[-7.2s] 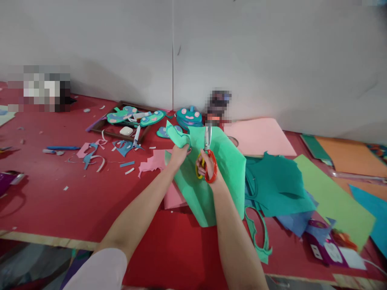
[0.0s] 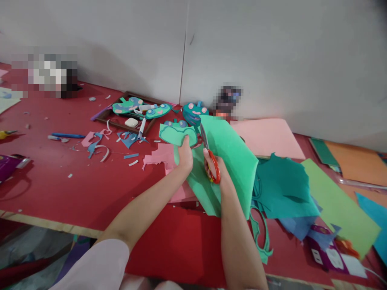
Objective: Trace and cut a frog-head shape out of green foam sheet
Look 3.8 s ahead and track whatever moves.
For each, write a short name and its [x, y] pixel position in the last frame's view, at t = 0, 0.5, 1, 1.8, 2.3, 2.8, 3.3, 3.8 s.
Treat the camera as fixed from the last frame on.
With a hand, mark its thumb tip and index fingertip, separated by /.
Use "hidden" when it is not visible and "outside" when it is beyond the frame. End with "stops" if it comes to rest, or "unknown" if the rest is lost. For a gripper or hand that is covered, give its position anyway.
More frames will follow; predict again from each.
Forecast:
right hand: [204, 149]/[207, 164] [202, 152]/[203, 168] [217, 153]/[207, 166] [200, 165]/[199, 169] [204, 163]/[201, 169] stops

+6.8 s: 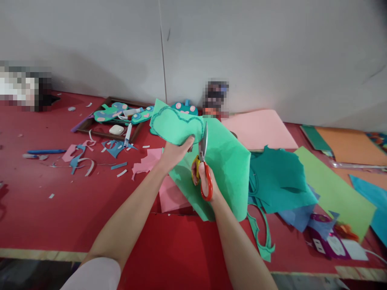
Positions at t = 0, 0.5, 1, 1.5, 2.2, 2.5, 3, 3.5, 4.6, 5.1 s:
left hand: [193, 137]/[188, 146] [196, 138]/[191, 150] [196, 138]/[192, 151] [195, 138]/[193, 151] [194, 137]/[191, 147] [193, 135]/[190, 143] [192, 133]/[191, 145] [195, 133]/[195, 145] [203, 141]/[201, 154] [203, 141]/[201, 154]

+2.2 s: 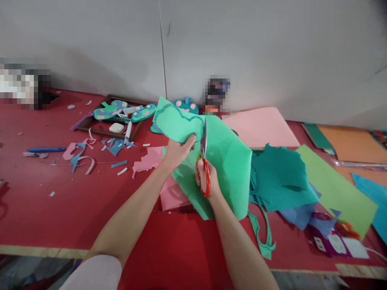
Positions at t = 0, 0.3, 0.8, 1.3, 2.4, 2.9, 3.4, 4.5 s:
left hand: [195, 134]/[192, 145] [193, 133]/[190, 141] [193, 130]/[192, 143] [196, 131]/[196, 143] [203, 139]/[202, 152] [204, 139]/[202, 152] [202, 138]/[200, 151] [196, 133]/[196, 145]
right hand: [197, 161]/[199, 170] [197, 161]/[199, 170] [197, 161]/[200, 171] [200, 161]/[197, 166] [206, 158]/[200, 165] [206, 158]/[201, 165] [204, 158]/[201, 166] [201, 160]/[200, 169]

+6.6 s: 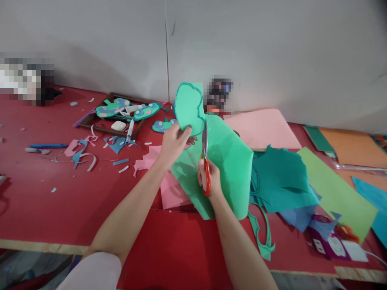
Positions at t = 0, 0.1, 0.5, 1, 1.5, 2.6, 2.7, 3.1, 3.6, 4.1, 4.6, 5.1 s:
left hand: [192, 127]/[191, 132] [191, 126]/[190, 131] [195, 127]/[194, 132] [201, 133]/[198, 139] [201, 133]/[198, 139] [198, 132]/[196, 138] [198, 132]/[195, 138] [196, 129]/[194, 134] [193, 127]/[193, 130] [190, 125]/[191, 127] [190, 124]/[188, 130] [196, 129]/[190, 135]
right hand: [198, 161]/[201, 170] [198, 161]/[201, 170] [201, 161]/[197, 166] [205, 159]/[198, 165] [207, 159]/[199, 165] [204, 159]/[200, 167] [204, 159]/[200, 167] [201, 160]/[200, 169] [199, 162]/[199, 170] [197, 163]/[199, 171] stops

